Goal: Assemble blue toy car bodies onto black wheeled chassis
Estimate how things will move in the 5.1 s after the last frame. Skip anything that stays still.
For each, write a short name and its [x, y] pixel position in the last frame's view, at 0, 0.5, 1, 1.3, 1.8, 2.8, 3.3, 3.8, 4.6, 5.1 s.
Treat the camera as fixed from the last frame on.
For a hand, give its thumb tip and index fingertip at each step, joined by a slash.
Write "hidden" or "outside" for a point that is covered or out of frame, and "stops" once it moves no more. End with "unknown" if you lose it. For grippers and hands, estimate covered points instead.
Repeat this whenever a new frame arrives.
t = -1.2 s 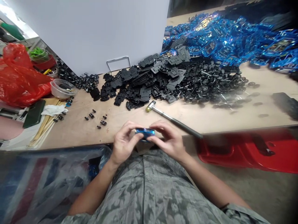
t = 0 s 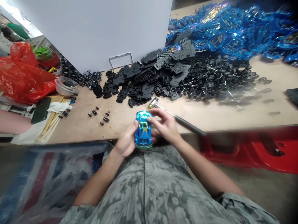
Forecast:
assembled blue toy car: [143, 130] [132, 130] [116, 140] [121, 125] [120, 141] [111, 121] [110, 137] [117, 128] [103, 129] [74, 176]
left hand: [137, 117]/[148, 119] [122, 111]/[134, 107] [92, 116]/[108, 101] [95, 125]/[111, 108] [98, 124]/[112, 111] [92, 123]/[106, 109] [95, 121]/[109, 109] [92, 137]/[96, 126] [77, 150]/[85, 135] [84, 173]/[82, 173]
right hand: [149, 118]/[149, 112] [144, 150]/[133, 146] [133, 153]/[116, 158] [135, 147]/[120, 151] [132, 159]/[118, 161] [121, 144]/[106, 147] [121, 151]/[109, 154] [128, 126]/[131, 127] [117, 127]/[117, 127] [110, 157]/[98, 157]

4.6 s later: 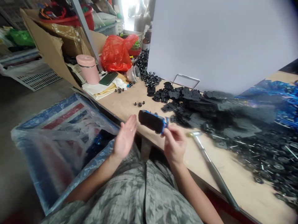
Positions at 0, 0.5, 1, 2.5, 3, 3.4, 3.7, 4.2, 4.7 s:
assembled blue toy car: [153, 122] [94, 134] hidden hidden hidden hidden hidden hidden hidden
black car chassis plate: hidden hidden hidden [172, 127] [169, 136] [167, 136] [166, 135] [175, 144] [174, 145]
wheel axle with pull-back motor: [142, 117] [142, 117] [152, 117] [209, 139] [180, 133] [174, 132] [172, 131] [175, 134] [178, 147]
left hand: [123, 121]/[135, 115] [100, 138]/[99, 137] [107, 121]/[105, 115] [166, 123]/[164, 120] [173, 134]/[172, 133] [172, 134]/[170, 132] [173, 132]/[171, 133] [174, 138]/[168, 133] [174, 143]/[175, 138]
right hand: [165, 129]/[165, 130] [137, 145]/[131, 138] [153, 117]/[151, 118] [199, 143]/[199, 136] [180, 141]/[176, 133] [175, 139]/[171, 132] [174, 138]/[169, 134] [167, 137]/[174, 141] [175, 145]/[176, 145]

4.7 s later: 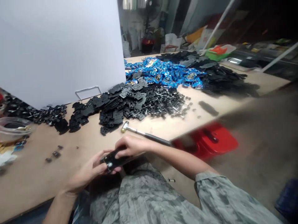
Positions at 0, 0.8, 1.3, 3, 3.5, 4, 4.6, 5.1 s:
black car chassis plate: [115, 160] [113, 147] [142, 151] hidden [114, 155] [118, 163] [122, 159] [124, 159]
wheel axle with pull-back motor: [110, 166] [113, 155] [143, 162] hidden [117, 165] [122, 174] [126, 169] [128, 167]
thin axle with black wheels: hidden [184, 113] [165, 126] hidden [111, 144] [115, 151] [118, 149] [120, 150]
shiny blue car body shell: hidden hidden hidden [175, 82] [179, 86] [154, 129] [153, 131] [158, 128]
left hand: [110, 163]/[113, 152] [114, 144]/[118, 139] [142, 144]/[145, 140] unknown
right hand: [115, 159]/[117, 157] [182, 112]/[182, 113] [172, 130]/[173, 128] [171, 79]/[172, 75] [183, 86]/[181, 85] [171, 129]/[161, 123] [153, 132]/[151, 126] [161, 136]/[158, 136]

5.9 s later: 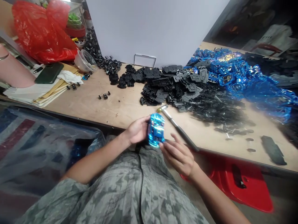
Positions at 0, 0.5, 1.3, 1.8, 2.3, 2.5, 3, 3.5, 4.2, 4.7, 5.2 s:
shiny blue car body shell: [156, 130] [154, 129] [154, 126] [152, 126] [151, 125] [151, 126] [152, 126] [153, 125] stops
left hand: [151, 117]/[163, 120] [150, 115]/[160, 117] [148, 115]/[164, 122] [146, 115]/[162, 120] [155, 120]/[159, 120] [157, 122]/[160, 122] [156, 123]/[159, 121] [156, 120]/[159, 120] [154, 119]/[159, 120] [154, 119]/[159, 120] [148, 114]/[159, 118]
right hand: [163, 150]/[158, 149] [160, 148]/[154, 148] [158, 144]/[152, 141] [157, 143]/[152, 140] [156, 143]/[151, 140] [155, 145]/[151, 141] [155, 145]/[152, 141] [157, 144]/[152, 139] [158, 143]/[153, 138] [155, 142]/[151, 137] [155, 141]/[154, 137]

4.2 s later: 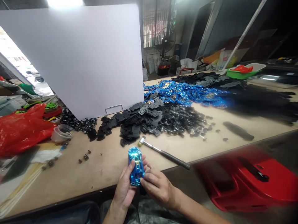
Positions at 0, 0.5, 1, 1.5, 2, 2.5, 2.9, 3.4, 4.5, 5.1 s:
black car chassis plate: hidden hidden hidden [129, 172] [128, 171] [129, 172] [128, 171] [128, 172] [127, 165] [128, 162]
shiny blue car body shell: [136, 166] [135, 165] [135, 164] [132, 162] [132, 162] [132, 163] [132, 162] [132, 161] [131, 160] [132, 158]
left hand: [134, 159]/[141, 156] [135, 159]/[141, 157] [129, 157]/[140, 154] [128, 156]/[139, 154] [127, 157]/[138, 154] [127, 157]/[138, 154] [127, 157]/[137, 154] [127, 157]/[136, 153] [122, 156]/[136, 150] [123, 154]/[136, 147]
right hand: [145, 186]/[139, 183] [144, 186]/[138, 182] [144, 185]/[139, 181] [143, 176]/[136, 173] [143, 175]/[137, 172] [143, 175]/[137, 173] [143, 175]/[137, 172] [142, 175]/[137, 172] [140, 175]/[134, 168] [141, 173]/[133, 168]

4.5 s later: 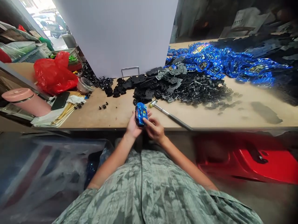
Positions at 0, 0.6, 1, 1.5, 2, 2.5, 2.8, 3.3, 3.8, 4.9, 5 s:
right hand: [147, 125]/[143, 118] [149, 123]/[142, 117] [150, 122]/[144, 116] [152, 121]/[146, 116] [147, 122]/[140, 119] stops

